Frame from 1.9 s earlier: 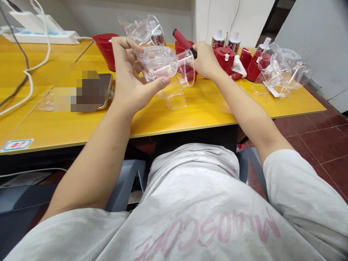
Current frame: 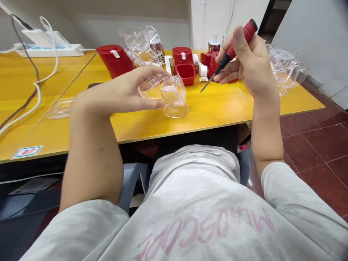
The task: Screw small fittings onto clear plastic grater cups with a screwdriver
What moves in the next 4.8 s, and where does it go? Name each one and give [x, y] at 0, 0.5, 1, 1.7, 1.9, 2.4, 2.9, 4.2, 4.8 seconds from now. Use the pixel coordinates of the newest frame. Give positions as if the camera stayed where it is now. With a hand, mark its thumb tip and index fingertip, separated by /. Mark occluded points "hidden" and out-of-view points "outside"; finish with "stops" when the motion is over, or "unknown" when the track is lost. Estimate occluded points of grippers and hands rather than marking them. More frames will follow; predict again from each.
clear plastic grater cup: [169, 92] [169, 94] [166, 95] [169, 96] [169, 96] [170, 97] stops
red-handled screwdriver: [226, 59] [219, 56] [206, 71] [205, 72] [206, 76] [207, 75] [209, 79] [209, 76] [208, 81]
left hand: [170, 107]/[169, 78] [175, 102]/[171, 70] [175, 103]/[171, 78] [177, 107]/[177, 80] [176, 107]/[178, 80] [182, 107]/[178, 82] [183, 108]/[179, 83] [184, 107]/[180, 84] [177, 104]/[180, 81]
right hand: [218, 25]/[226, 50] [211, 45]/[222, 48] [209, 72]/[213, 61] [202, 71]/[213, 68] [202, 72]/[216, 79] [204, 82]/[212, 72] [204, 70]/[219, 81] [208, 76]/[212, 79] [205, 81]/[216, 88]

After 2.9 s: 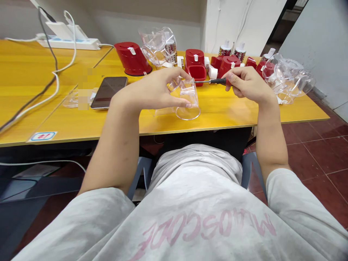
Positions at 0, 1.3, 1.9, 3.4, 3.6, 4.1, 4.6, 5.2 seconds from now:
left hand: [194, 107]/[190, 83] [195, 106]/[191, 84] [187, 103]/[191, 81] [190, 106]/[198, 86] [189, 104]/[195, 83] [189, 103]/[192, 83] [190, 104]/[197, 82] [198, 100]/[196, 86]
right hand: [217, 73]/[229, 84] [219, 79]/[222, 82] [216, 83]/[225, 90] [219, 96]/[221, 86] [217, 95]/[222, 86] [213, 92]/[220, 86] [215, 89]/[229, 90] [214, 89]/[222, 85]

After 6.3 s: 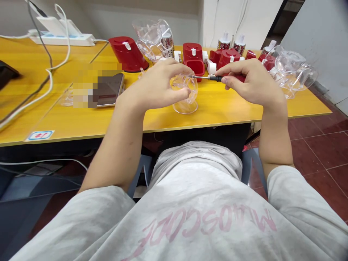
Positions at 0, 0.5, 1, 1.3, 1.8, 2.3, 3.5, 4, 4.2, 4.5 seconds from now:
right hand: [214, 81]/[214, 83] [212, 82]/[217, 86] [210, 81]/[215, 84] [211, 84]/[212, 81] [210, 81]/[213, 82] [212, 82]/[222, 87] [224, 87]/[238, 90] [216, 80]/[234, 87] [219, 81]/[232, 83] [217, 70]/[235, 83]

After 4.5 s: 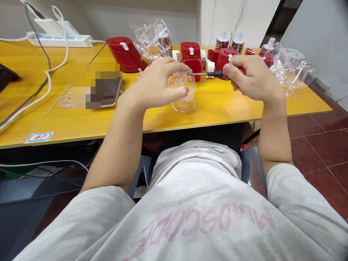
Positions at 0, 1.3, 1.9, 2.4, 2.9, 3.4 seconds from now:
red-handled screwdriver: [217, 74] [212, 72] [214, 81] [216, 76] stops
left hand: [185, 90]/[192, 75] [177, 90]/[187, 75] [183, 88]/[193, 75] [185, 90]/[193, 75] [182, 89]/[189, 75] [182, 87]/[190, 76]
right hand: [215, 69]/[233, 81] [206, 76]/[215, 66] [211, 92]/[225, 89] [213, 84]/[226, 84] [209, 74]/[231, 86] [213, 85]/[221, 83]

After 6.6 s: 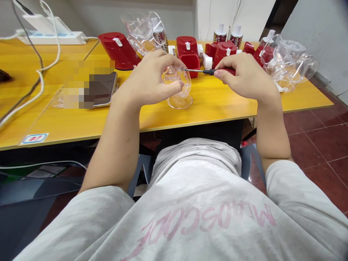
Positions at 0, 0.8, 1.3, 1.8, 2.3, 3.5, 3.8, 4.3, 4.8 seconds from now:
right hand: [206, 78]/[222, 84] [211, 82]/[216, 74] [208, 80]/[220, 86] [208, 77]/[221, 83] [206, 85]/[216, 80] [212, 83]/[221, 68] [211, 73]/[220, 70] [211, 70]/[221, 71] [209, 81]/[220, 69]

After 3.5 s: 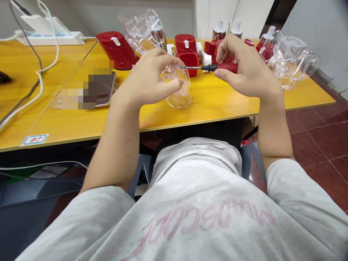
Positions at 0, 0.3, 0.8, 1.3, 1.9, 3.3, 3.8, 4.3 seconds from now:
right hand: [211, 82]/[220, 66] [210, 72]/[219, 68] [210, 69]/[220, 69] [208, 79]/[219, 67] [209, 79]/[215, 71] [212, 74]/[214, 70] [211, 80]/[213, 68] [211, 75]/[215, 69]

